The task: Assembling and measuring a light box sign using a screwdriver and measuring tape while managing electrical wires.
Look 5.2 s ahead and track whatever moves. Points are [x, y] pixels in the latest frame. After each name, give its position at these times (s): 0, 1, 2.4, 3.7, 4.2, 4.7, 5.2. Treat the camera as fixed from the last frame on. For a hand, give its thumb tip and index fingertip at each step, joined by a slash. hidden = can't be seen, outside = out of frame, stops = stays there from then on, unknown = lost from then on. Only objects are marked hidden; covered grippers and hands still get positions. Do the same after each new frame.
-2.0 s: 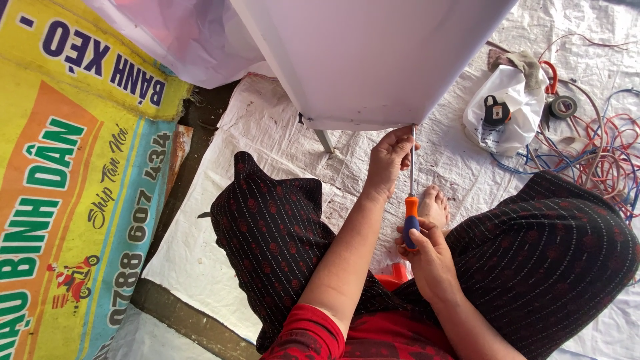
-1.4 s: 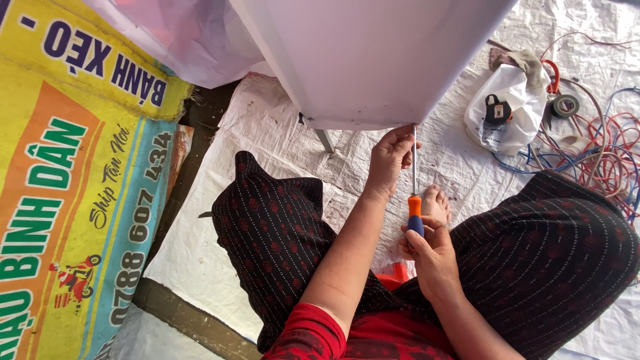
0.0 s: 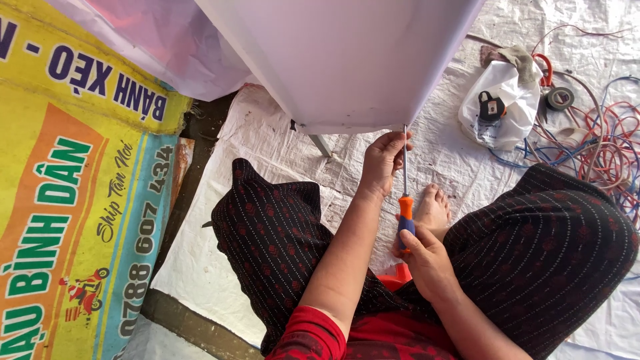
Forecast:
screwdriver with orange and blue handle: [406, 200] [341, 187] stops
left hand: [403, 138]/[407, 136] [315, 139]/[317, 132] stops
right hand: [406, 234]/[400, 218] [346, 229]/[355, 202] stops

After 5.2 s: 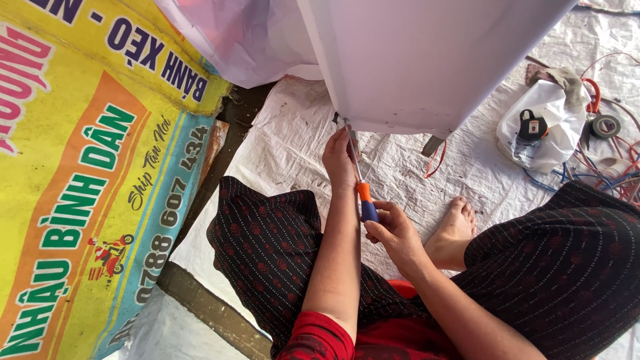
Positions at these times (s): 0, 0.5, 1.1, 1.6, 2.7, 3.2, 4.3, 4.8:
left hand: [344, 133]/[344, 127] [344, 134]/[342, 125] [346, 134]/[345, 126] [349, 135]/[347, 127] [350, 135]/[347, 127] [350, 136]/[346, 127] [349, 135]/[347, 127] [352, 136]/[360, 138]
right hand: [368, 224]/[374, 202] [367, 224]/[373, 203] [359, 224]/[364, 204] [354, 224]/[356, 207] [359, 223]/[354, 207] [362, 224]/[355, 209] [359, 219]/[359, 208] [369, 212]/[362, 203]

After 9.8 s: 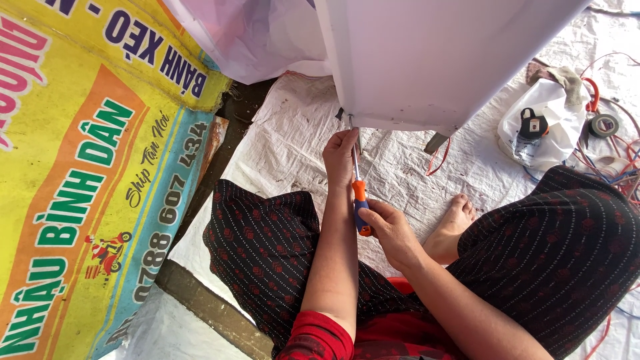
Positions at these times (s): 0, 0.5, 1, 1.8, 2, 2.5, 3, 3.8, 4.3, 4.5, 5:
left hand: [355, 130]/[353, 135] [348, 132]/[350, 126] [352, 131]/[350, 126] [350, 128]/[349, 122] [346, 129]/[348, 120] [351, 131]/[347, 119] [357, 130]/[353, 126] stops
right hand: [363, 209]/[362, 199] [362, 207]/[365, 188] [360, 209]/[366, 202] [363, 206]/[366, 190] [375, 202]/[368, 191] [372, 201]/[370, 195] [366, 205]/[374, 194] [365, 205]/[367, 192] [370, 203]/[364, 190] [362, 204]/[364, 190] [366, 208]/[356, 197]

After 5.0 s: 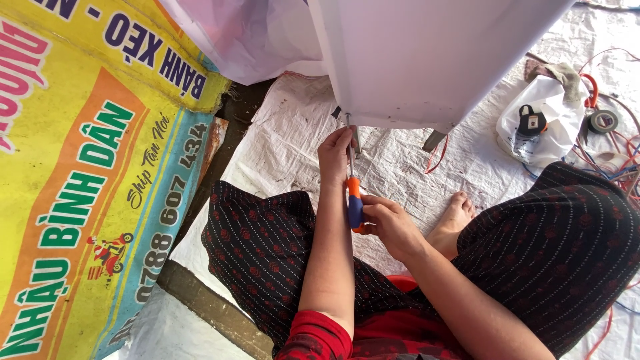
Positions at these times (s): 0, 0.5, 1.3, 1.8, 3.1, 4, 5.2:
screwdriver with orange and blue handle: [353, 181] [359, 181] [359, 182] [360, 184] [394, 198] [433, 198] [445, 199]
left hand: [348, 131]/[349, 129] [355, 132]/[353, 131] [352, 131]/[352, 131] [355, 133]/[352, 133] [347, 129]/[345, 124] [444, 142]/[447, 130] [452, 145]/[446, 145]
right hand: [365, 207]/[354, 197] [358, 204]/[364, 194] [376, 196]/[366, 194] [367, 201]/[363, 196] [394, 224]/[391, 212] [427, 225]/[431, 213] [437, 218]/[452, 209]

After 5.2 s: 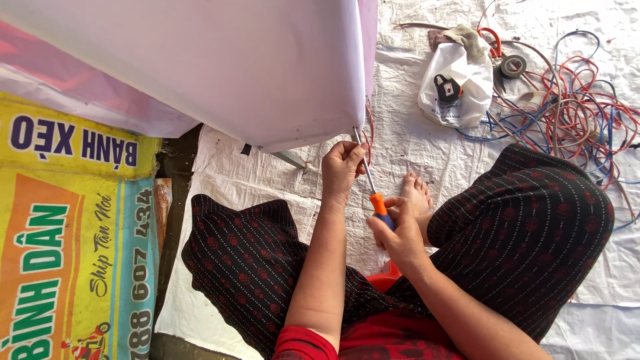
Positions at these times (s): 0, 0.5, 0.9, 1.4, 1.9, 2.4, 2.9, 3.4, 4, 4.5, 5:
left hand: [364, 145]/[361, 146] [358, 143]/[367, 143] [365, 146]/[366, 143] [366, 147]/[363, 146] [365, 147]/[363, 144] [358, 146]/[354, 135] [356, 146]/[349, 132] [353, 147]/[350, 132] stops
right hand: [373, 219]/[386, 204] [378, 216]/[380, 199] [388, 202]/[374, 201] [378, 207]/[377, 199] [371, 213]/[380, 198] [370, 215]/[374, 203] [380, 204]/[371, 196] [379, 201]/[374, 192] [368, 211]/[382, 194] [375, 203]/[376, 190] [367, 209]/[376, 191]

